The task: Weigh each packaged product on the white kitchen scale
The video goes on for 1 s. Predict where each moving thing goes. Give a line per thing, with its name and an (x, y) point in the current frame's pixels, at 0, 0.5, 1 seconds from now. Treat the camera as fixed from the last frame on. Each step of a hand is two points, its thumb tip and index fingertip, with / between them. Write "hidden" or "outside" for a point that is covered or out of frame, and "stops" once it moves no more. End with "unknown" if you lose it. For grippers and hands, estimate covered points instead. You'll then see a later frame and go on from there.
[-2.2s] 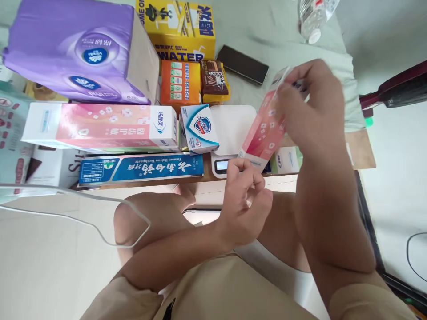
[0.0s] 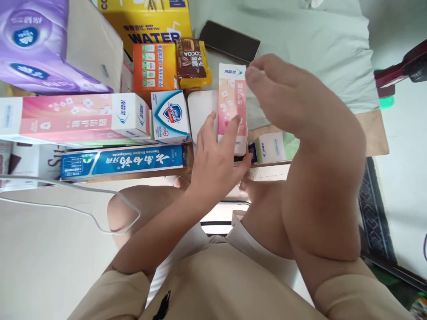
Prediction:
pink and white toothpaste box: (232, 108) (237, 105) (379, 106)
left hand: (248, 154)/(239, 120) (241, 153)/(231, 115) (323, 119)/(315, 88)

